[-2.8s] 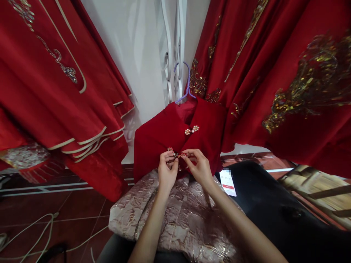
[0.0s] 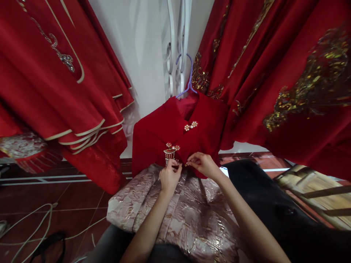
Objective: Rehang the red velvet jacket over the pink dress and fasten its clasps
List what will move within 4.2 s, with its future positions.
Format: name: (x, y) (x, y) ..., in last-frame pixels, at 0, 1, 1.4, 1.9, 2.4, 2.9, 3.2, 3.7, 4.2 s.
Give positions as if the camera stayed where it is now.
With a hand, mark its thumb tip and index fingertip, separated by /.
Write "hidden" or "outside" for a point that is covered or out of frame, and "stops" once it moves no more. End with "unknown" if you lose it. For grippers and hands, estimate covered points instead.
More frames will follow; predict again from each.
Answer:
left hand: (180, 164)/(177, 165) (180, 166)/(179, 163) (174, 165)/(173, 162) (181, 166)/(179, 165) (178, 158)/(176, 156) (172, 147)/(171, 146) (164, 145)/(164, 146) (183, 136)/(181, 129) (186, 129)/(187, 129)
right hand: (189, 163)/(188, 163) (183, 162)/(183, 161) (193, 156)/(192, 157) (184, 164)/(186, 162) (185, 168)/(188, 165) (182, 174)/(184, 170) (172, 176)/(175, 173) (199, 172)/(197, 169) (197, 167)/(195, 165)

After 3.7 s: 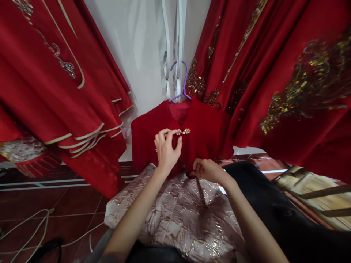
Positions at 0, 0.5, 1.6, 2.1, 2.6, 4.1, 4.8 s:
red velvet jacket: (181, 140) (183, 141) (181, 142) (179, 141) (179, 123) (173, 120) (140, 140)
pink brocade dress: (177, 210) (177, 210) (177, 210) (177, 210) (177, 210) (177, 210) (174, 198)
left hand: (180, 139)/(177, 132) (183, 132)/(184, 132) (184, 132)/(183, 129) (170, 122)/(166, 108) (145, 117)/(143, 119) (136, 111)/(135, 109) (123, 112)/(118, 109)
right hand: (196, 174)/(194, 171) (194, 169)/(192, 167) (191, 133)/(191, 134) (177, 127)/(187, 113) (188, 125)/(212, 112) (199, 113)/(217, 107) (208, 111)/(209, 110)

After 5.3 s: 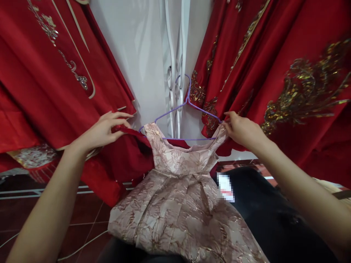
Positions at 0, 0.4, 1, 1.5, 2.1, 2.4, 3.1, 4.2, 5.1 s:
red velvet jacket: (134, 151) (146, 155) (146, 154) (135, 161) (155, 165) (153, 165) (154, 165) (157, 171) (142, 159)
pink brocade dress: (181, 199) (182, 201) (182, 200) (182, 201) (183, 211) (183, 212) (182, 212) (187, 208) (185, 203)
left hand: (127, 132)/(130, 132) (149, 128)/(152, 127) (150, 127)/(151, 125) (134, 139)/(131, 138) (168, 144)/(170, 145) (164, 148)/(165, 147) (163, 148)/(165, 148) (173, 159)/(174, 159) (142, 136)/(140, 135)
right hand: (224, 123)/(225, 117) (228, 126)/(225, 126) (228, 123)/(225, 122) (237, 141)/(235, 142) (239, 139)/(239, 140) (255, 132)/(256, 128) (247, 215)/(232, 202) (224, 115)/(221, 112) (222, 122)/(229, 130)

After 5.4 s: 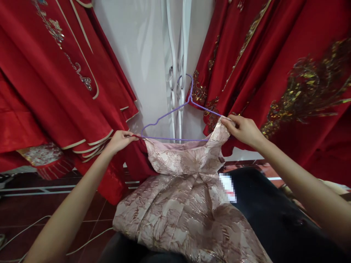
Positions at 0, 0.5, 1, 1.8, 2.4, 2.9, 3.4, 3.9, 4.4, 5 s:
red velvet jacket: (137, 161) (137, 160) (141, 157) (150, 153) (145, 147) (169, 126) (179, 130) (183, 126) (188, 131) (191, 132)
left hand: (139, 139)/(138, 140) (139, 140)/(138, 140) (144, 132)/(144, 130) (149, 132)/(148, 131) (153, 116)/(150, 118) (167, 96)/(167, 97) (148, 98)/(148, 102) (136, 105)/(137, 107) (142, 119)/(141, 116) (148, 129)/(146, 123)
right hand: (223, 121)/(232, 129) (223, 121)/(232, 128) (223, 122)/(231, 129) (221, 120)/(229, 127) (223, 114)/(230, 127) (191, 129)/(196, 128) (190, 118)/(192, 117) (229, 112)/(221, 106) unknown

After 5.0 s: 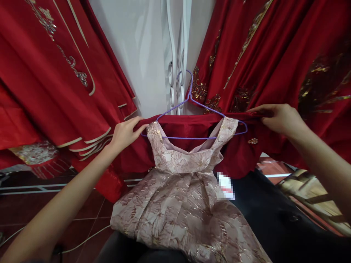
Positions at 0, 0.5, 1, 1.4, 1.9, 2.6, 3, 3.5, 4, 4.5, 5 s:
red velvet jacket: (191, 130) (196, 131) (186, 138) (186, 143) (186, 145) (186, 147) (186, 146) (186, 147) (186, 144) stops
left hand: (147, 126)/(145, 121) (146, 124)/(141, 120) (178, 128)/(172, 128) (181, 144)/(183, 133) (183, 140)/(181, 136) (186, 141)/(185, 139) (186, 142)/(186, 140) (186, 141)/(186, 142) (187, 139)/(193, 139) (188, 140)/(196, 139) (168, 160)/(174, 155)
right hand: (262, 120)/(248, 111) (265, 120)/(257, 123) (180, 151)/(183, 152) (191, 150)/(195, 144) (190, 142)/(191, 135) (190, 137)/(194, 130) (190, 140)/(196, 130) (190, 140)/(196, 128) (192, 158)/(194, 137) (211, 153)/(214, 144) (183, 170)/(175, 156)

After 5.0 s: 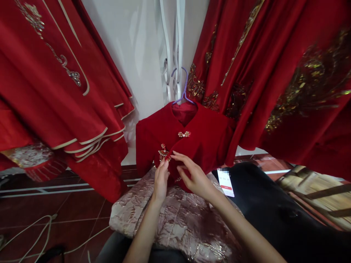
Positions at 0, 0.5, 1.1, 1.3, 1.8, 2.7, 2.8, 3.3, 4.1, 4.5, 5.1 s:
left hand: (165, 160)/(171, 155) (175, 163)/(179, 165) (168, 154)/(163, 149) (168, 154)/(165, 149) (169, 152)/(166, 149) (168, 172)/(167, 167) (171, 173)/(169, 168) stops
right hand: (180, 170)/(172, 156) (177, 164)/(180, 156) (172, 152)/(173, 150) (171, 151)/(172, 149) (170, 149)/(172, 148) (179, 167)/(177, 163) (176, 169)/(176, 166) (174, 169)/(178, 168) (175, 168)/(176, 168) (179, 166)/(177, 165) (177, 170)/(177, 165)

